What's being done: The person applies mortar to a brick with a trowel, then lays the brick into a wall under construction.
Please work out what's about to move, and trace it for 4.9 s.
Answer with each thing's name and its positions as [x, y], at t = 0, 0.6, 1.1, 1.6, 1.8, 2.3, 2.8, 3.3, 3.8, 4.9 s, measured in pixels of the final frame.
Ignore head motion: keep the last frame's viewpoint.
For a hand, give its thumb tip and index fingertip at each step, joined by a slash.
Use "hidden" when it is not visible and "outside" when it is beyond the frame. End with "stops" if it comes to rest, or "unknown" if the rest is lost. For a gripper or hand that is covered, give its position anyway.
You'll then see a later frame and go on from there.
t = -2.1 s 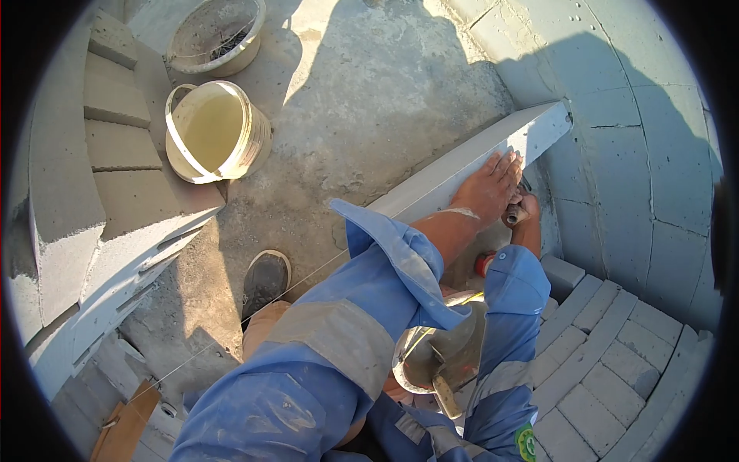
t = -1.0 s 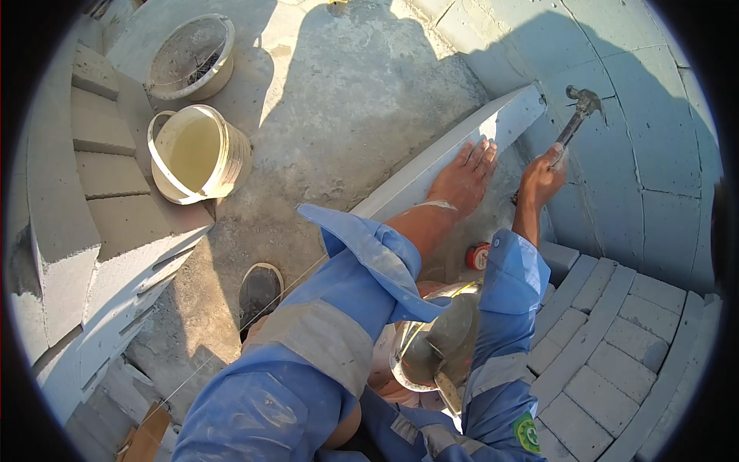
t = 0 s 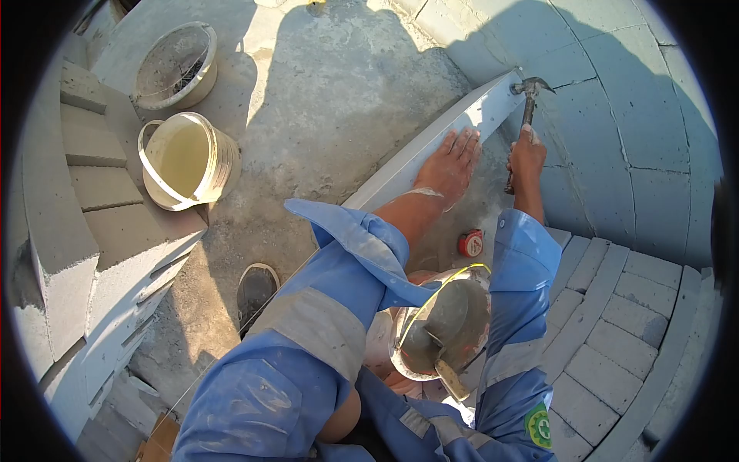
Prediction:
claw hammer: [527, 119] [478, 316] [400, 347] [382, 309] [389, 287] [390, 287] [384, 290] [384, 289] [384, 288] [395, 270]
left hand: [466, 173]/[479, 144] [464, 222]/[483, 183] [369, 302]/[346, 273] [377, 260]/[324, 231] [376, 260]/[325, 232] [364, 260]/[344, 238] [356, 250]/[338, 235] [356, 249]/[337, 236] [355, 250]/[338, 236] [377, 441]/[368, 375]
right hand: [526, 129]/[516, 140] [471, 318]/[458, 312] [395, 357]/[384, 349] [377, 318]/[383, 298] [383, 294]/[386, 282] [385, 294]/[390, 279] [380, 297]/[382, 289] stops

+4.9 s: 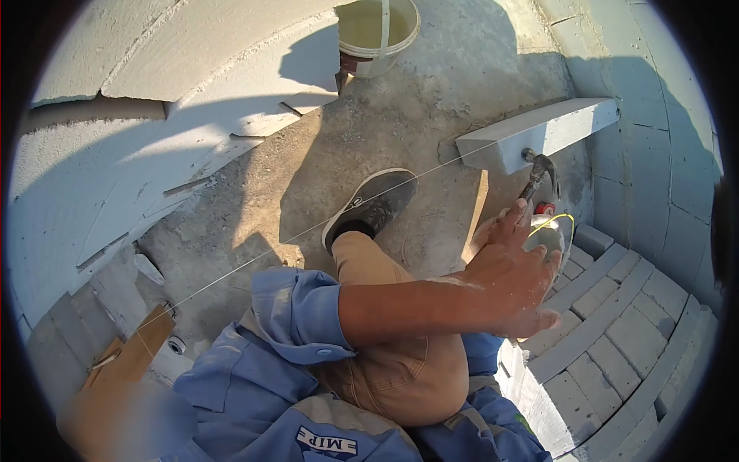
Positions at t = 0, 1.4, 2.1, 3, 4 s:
claw hammer: [529, 191] [441, 391] [420, 376] hidden hidden
wooden-handled trowel: [508, 307] [508, 307] [508, 307] [508, 304] [513, 274]
left hand: [547, 311]/[546, 244] [461, 406]/[493, 365] [449, 407]/[481, 367] [480, 323]/[481, 287] [519, 317]/[524, 278]
right hand: [513, 207]/[502, 206] [429, 400]/[428, 397] [410, 371]/[402, 375] [520, 325]/[536, 320] [519, 284]/[523, 290]

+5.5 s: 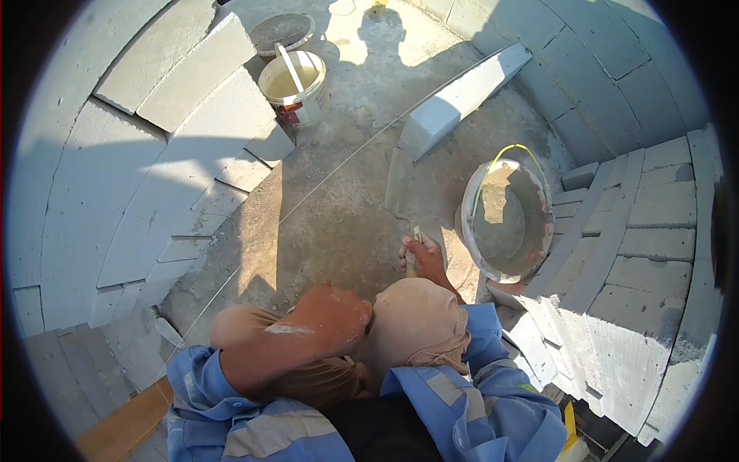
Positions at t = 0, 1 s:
wooden-handled trowel: [410, 240] [380, 224]
right hand: [405, 238]/[407, 242] [384, 215]/[379, 220]

